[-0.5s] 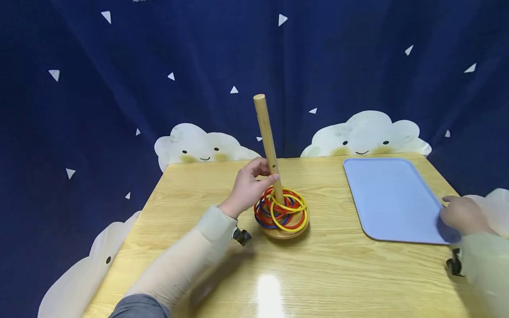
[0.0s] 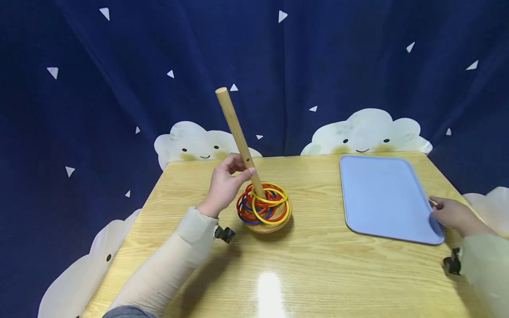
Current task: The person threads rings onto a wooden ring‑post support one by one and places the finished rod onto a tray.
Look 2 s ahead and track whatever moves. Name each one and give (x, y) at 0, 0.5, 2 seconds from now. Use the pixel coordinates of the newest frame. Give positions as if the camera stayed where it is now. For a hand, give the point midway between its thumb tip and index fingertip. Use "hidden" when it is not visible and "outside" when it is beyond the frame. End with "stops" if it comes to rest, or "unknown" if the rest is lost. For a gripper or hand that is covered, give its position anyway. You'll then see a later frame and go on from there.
wooden ring post with colored rings: (259, 190) (251, 187) (267, 209)
light blue tray: (370, 200) (351, 202) (284, 234)
left hand: (255, 166) (245, 162) (268, 187)

